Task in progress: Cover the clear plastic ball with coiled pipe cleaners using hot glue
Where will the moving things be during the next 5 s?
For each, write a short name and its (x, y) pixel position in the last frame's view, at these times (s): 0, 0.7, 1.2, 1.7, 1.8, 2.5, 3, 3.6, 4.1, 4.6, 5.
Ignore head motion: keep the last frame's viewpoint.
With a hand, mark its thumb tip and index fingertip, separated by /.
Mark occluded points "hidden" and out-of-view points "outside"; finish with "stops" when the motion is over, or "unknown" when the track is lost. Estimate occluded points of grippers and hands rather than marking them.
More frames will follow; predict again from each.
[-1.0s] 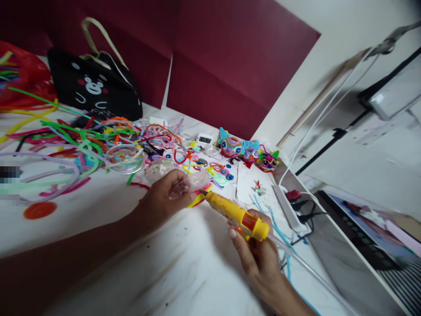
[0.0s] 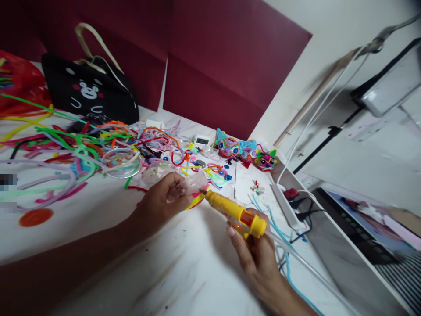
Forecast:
yellow hot glue gun: (237, 216) (238, 212) (230, 220) (237, 210) (237, 209) (236, 213) (235, 214) (234, 214) (240, 208) (213, 218) (210, 219)
clear plastic ball with coiled pipe cleaners: (193, 189) (194, 188) (194, 188) (194, 188) (194, 187) (194, 188) (193, 188) (193, 188) (192, 188) (181, 172) (181, 172)
left hand: (194, 196)/(183, 194) (194, 197)/(182, 193) (191, 196)/(182, 193) (192, 198)/(183, 193) (191, 197)/(182, 194) (192, 197)/(183, 193) (192, 197)/(183, 194) (191, 196)/(182, 195) (191, 196)/(182, 192) (182, 179)/(169, 172) (181, 178)/(170, 171)
right hand: (231, 232)/(233, 217) (234, 228)/(237, 213) (230, 235)/(230, 222) (231, 226)/(234, 212) (232, 226)/(234, 213) (232, 229)/(234, 216) (229, 231)/(230, 218) (229, 233)/(230, 219) (232, 219)/(239, 212) (212, 222)/(216, 218) (231, 203)/(231, 198)

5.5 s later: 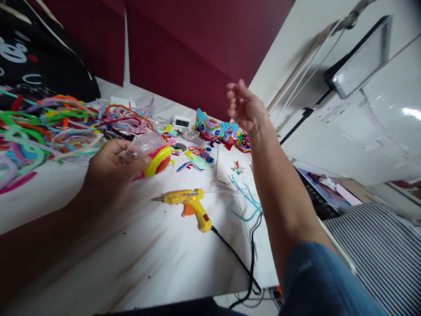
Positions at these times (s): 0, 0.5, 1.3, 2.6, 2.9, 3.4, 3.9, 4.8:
clear plastic ball with coiled pipe cleaners: (151, 154) (157, 159) (176, 168) (201, 153) (200, 153) (200, 153) (198, 154) (198, 146)
light blue pipe cleaner: (253, 211) (269, 215) (257, 213) (237, 164) (235, 164) (234, 164) (232, 164) (243, 154)
left hand: (152, 160)/(138, 153) (158, 164)/(144, 158) (173, 175)/(161, 171) (209, 156)/(199, 148) (209, 156)/(198, 148) (209, 158)/(197, 149) (204, 157)/(193, 149) (199, 148)/(186, 138)
right hand: (236, 87)/(221, 95) (237, 185)/(243, 191) (230, 176)/(232, 182) (217, 156)/(218, 159) (216, 156)/(216, 159) (215, 156)/(214, 158) (208, 156)/(211, 159) (220, 143)/(221, 154)

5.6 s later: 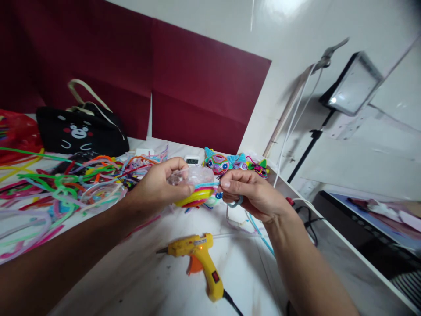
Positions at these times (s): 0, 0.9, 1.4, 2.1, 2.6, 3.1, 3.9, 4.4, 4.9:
clear plastic ball with coiled pipe cleaners: (196, 187) (197, 187) (195, 188) (203, 192) (203, 193) (205, 193) (203, 194) (198, 200) (200, 204)
light blue pipe cleaner: (224, 193) (212, 185) (207, 187) (212, 190) (211, 188) (212, 200) (209, 197) (203, 201) (203, 206)
left hand: (195, 188)/(184, 181) (197, 187)/(182, 180) (195, 189)/(178, 181) (200, 193)/(189, 183) (195, 182)/(189, 182) (210, 193)/(205, 186) (206, 194)/(203, 189) (201, 202)/(193, 195) (200, 205)/(193, 197)
right hand: (222, 184)/(225, 190) (210, 187)/(221, 188) (213, 192)/(217, 169) (224, 193)/(224, 185) (223, 193)/(225, 186) (212, 207)/(223, 187) (217, 195)/(215, 178) (208, 200)/(208, 182) (205, 211)/(212, 190)

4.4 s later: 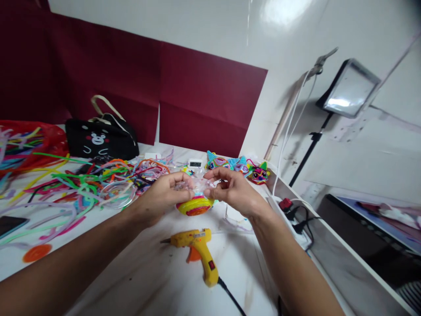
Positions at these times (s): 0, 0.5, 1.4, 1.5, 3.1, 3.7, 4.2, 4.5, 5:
yellow hot glue gun: (197, 241) (197, 241) (197, 241) (197, 241) (197, 241) (198, 242) (199, 241) (209, 226) (231, 214)
clear plastic ball with coiled pipe cleaners: (195, 195) (197, 198) (178, 209) (176, 209) (162, 190) (166, 197) (172, 197) (172, 197) (176, 207)
light blue pipe cleaner: (199, 196) (199, 199) hidden hidden (176, 164) (185, 167) (187, 185) (187, 178) (195, 191)
left hand: (197, 196)/(192, 190) (197, 198)/(191, 193) (182, 211)/(176, 207) (181, 207)/(174, 206) (161, 185)/(158, 181) (167, 191)/(163, 188) (169, 194)/(167, 192) (170, 195)/(167, 193) (176, 202)/(171, 201)
right hand: (203, 195)/(205, 180) (200, 202)/(208, 187) (176, 213)/(188, 198) (180, 206)/(190, 192) (285, 301)/(262, 284) (208, 269)/(217, 253) (200, 253)/(208, 255) (211, 243)/(217, 242) (222, 232)/(230, 228)

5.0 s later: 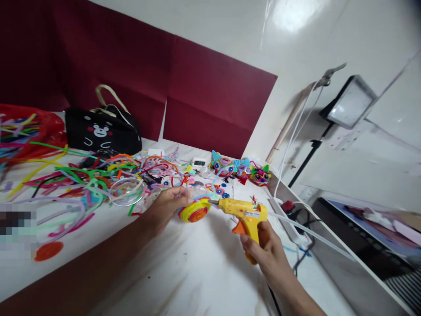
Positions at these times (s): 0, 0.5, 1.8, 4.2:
yellow hot glue gun: (247, 214) (249, 220) (248, 225) hidden
clear plastic ball with coiled pipe cleaners: (194, 205) (201, 212) (202, 220) (202, 219)
light blue pipe cleaner: (212, 190) (219, 192) (218, 200) (221, 199)
left hand: (195, 201)/(188, 200) (200, 206)/(193, 206) (204, 213)/(197, 211) (207, 214)/(198, 213)
right hand: (242, 231)/(245, 227) (243, 236)/(247, 225) (241, 242)/(248, 228) unknown

